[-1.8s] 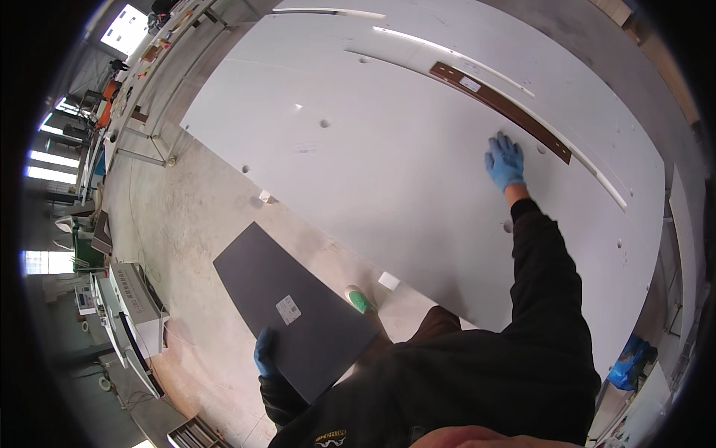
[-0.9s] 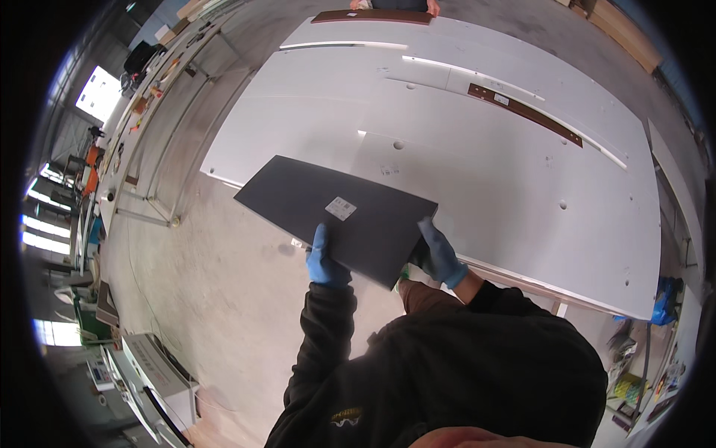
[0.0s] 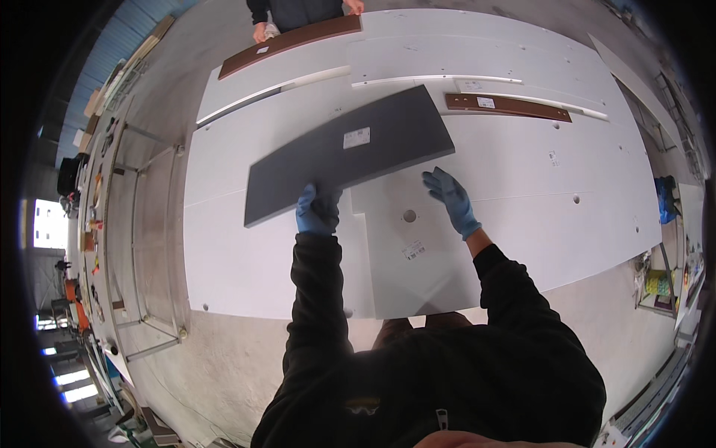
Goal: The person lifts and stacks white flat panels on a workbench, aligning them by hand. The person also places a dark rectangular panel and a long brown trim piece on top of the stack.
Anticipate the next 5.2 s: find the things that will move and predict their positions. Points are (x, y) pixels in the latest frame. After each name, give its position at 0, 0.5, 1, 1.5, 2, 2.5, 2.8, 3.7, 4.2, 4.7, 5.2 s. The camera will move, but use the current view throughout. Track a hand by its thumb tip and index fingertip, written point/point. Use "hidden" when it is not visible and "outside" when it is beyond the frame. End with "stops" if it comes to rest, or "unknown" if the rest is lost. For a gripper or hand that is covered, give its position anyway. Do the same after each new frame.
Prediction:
dark gray rectangular panel: (347, 149) (353, 109) (326, 120) (279, 111) (284, 92) (292, 85) (292, 82) stops
left hand: (309, 185)/(316, 176) (333, 121)/(334, 118) (297, 140)/(299, 137) (255, 132)/(258, 129) (261, 107)/(263, 106) (271, 105)/(272, 107) (266, 104)/(265, 100) (401, 316)/(398, 282) (394, 304)/(395, 276) (392, 299)/(392, 273) (436, 320)/(440, 293)
right hand: (444, 177)/(436, 169) (431, 201)/(443, 182) (431, 202)/(442, 183) (434, 202)/(443, 183) (431, 200)/(444, 180) (431, 200)/(442, 182) (430, 203)/(442, 183) (463, 237)/(480, 221) (697, 256)/(698, 239) (476, 388)/(477, 388) (492, 377)/(490, 373)

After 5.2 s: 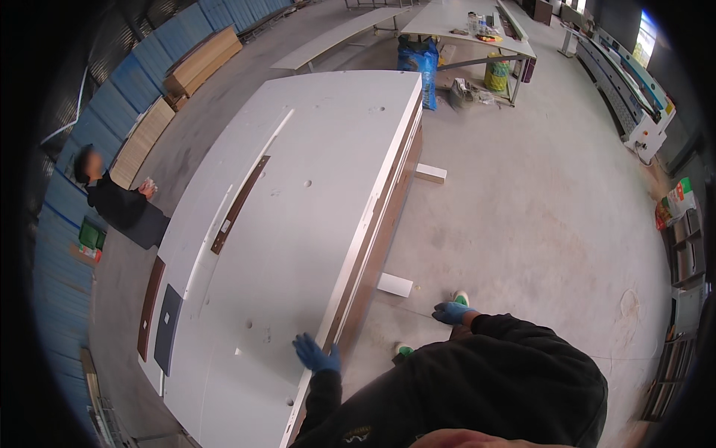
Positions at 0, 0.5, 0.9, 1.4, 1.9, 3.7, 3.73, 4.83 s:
blue work glove: hidden hidden hidden hidden (464, 60) (423, 22) (424, 22) (431, 25)
blue work glove: hidden hidden hidden hidden (442, 56) (420, 26) (421, 26) (424, 18)
left hand: (334, 345)/(305, 333) (450, 269)/(435, 251) (451, 215)/(438, 207) (447, 107)/(445, 109) (441, 50)/(442, 59) (417, 22)/(419, 24) (416, 21)/(419, 24) (421, 17)/(427, 15)
right hand: (436, 315)/(438, 313) (509, 259)/(513, 262) (459, 110)/(456, 103) (462, 86)/(455, 93) (462, 37)/(453, 41) (428, 14)/(423, 14) (427, 15)/(424, 14) (433, 26)/(431, 25)

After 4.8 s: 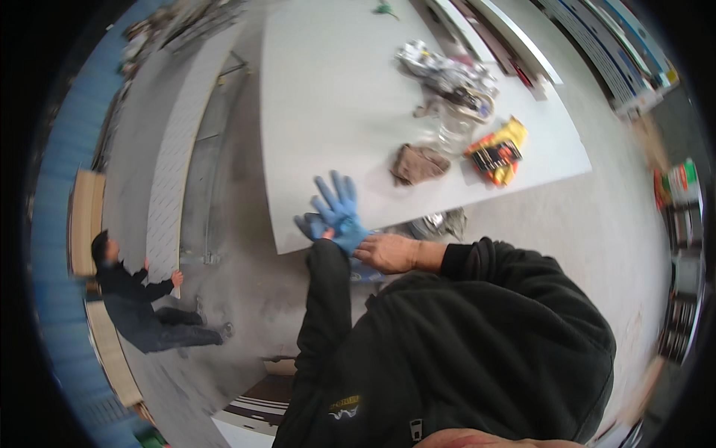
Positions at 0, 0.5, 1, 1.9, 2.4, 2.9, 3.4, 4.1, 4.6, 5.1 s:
blue work glove: (341, 213) (345, 142) stops
blue work glove: (314, 227) (326, 195) stops
left hand: (300, 211)/(309, 184) (340, 224)/(322, 226) (356, 262)/(347, 260) (367, 254)/(362, 252) (368, 253)/(363, 252) (370, 255)/(365, 254) (371, 255)/(366, 255) (359, 256)/(347, 250) (364, 254)/(351, 248) (325, 164)/(308, 157)
right hand: (368, 262)/(356, 254) (494, 164)/(512, 168) (487, 151)/(508, 154) (473, 159)/(511, 156) (480, 160)/(510, 158) (494, 150)/(510, 153) (493, 148)/(511, 151) (493, 151)/(510, 153) (497, 150)/(512, 149) (375, 244)/(381, 245)

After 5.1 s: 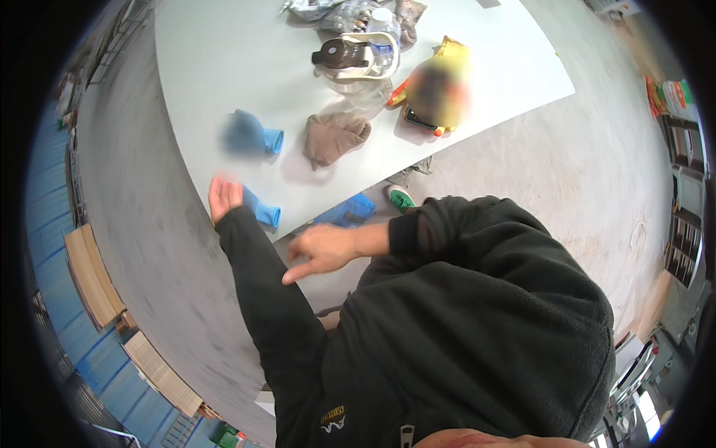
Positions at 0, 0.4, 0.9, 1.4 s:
left hand: (231, 182)/(216, 177) (179, 200)/(174, 203) (271, 290)/(263, 288) (315, 244)/(310, 235)
right hand: (289, 275)/(303, 262) (283, 358)/(309, 349) (306, 198)/(296, 176) (299, 69)/(307, 64)

